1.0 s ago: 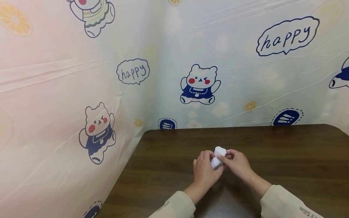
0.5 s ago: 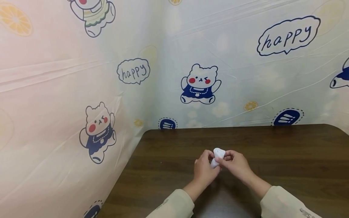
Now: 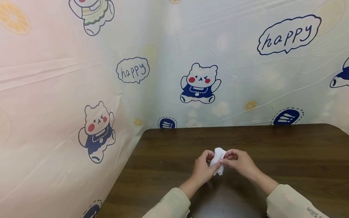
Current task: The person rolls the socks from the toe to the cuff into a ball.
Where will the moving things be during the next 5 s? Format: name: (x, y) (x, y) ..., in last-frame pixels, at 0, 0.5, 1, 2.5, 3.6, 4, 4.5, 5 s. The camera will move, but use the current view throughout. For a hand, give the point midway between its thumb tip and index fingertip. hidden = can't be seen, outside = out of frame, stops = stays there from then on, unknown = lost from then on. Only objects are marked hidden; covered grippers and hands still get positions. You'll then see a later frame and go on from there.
white sock bundle: (219, 160) (219, 161) (219, 160) (225, 169) (225, 165) (226, 164) (226, 163) (224, 167)
left hand: (213, 161) (213, 160) (211, 159) (219, 168) (215, 164) stops

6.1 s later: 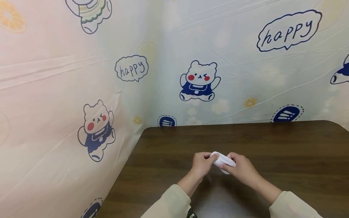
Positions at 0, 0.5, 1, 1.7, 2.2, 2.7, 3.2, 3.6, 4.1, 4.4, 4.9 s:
white sock bundle: (224, 162) (224, 158) (224, 157) (223, 160) (221, 161) (223, 156) (226, 155) (226, 155) (224, 154) (221, 152) (220, 151)
right hand: (219, 166) (229, 162) (232, 156) (227, 162) (222, 163) (223, 159) (225, 157) (227, 155) (227, 153) (223, 156) (220, 158)

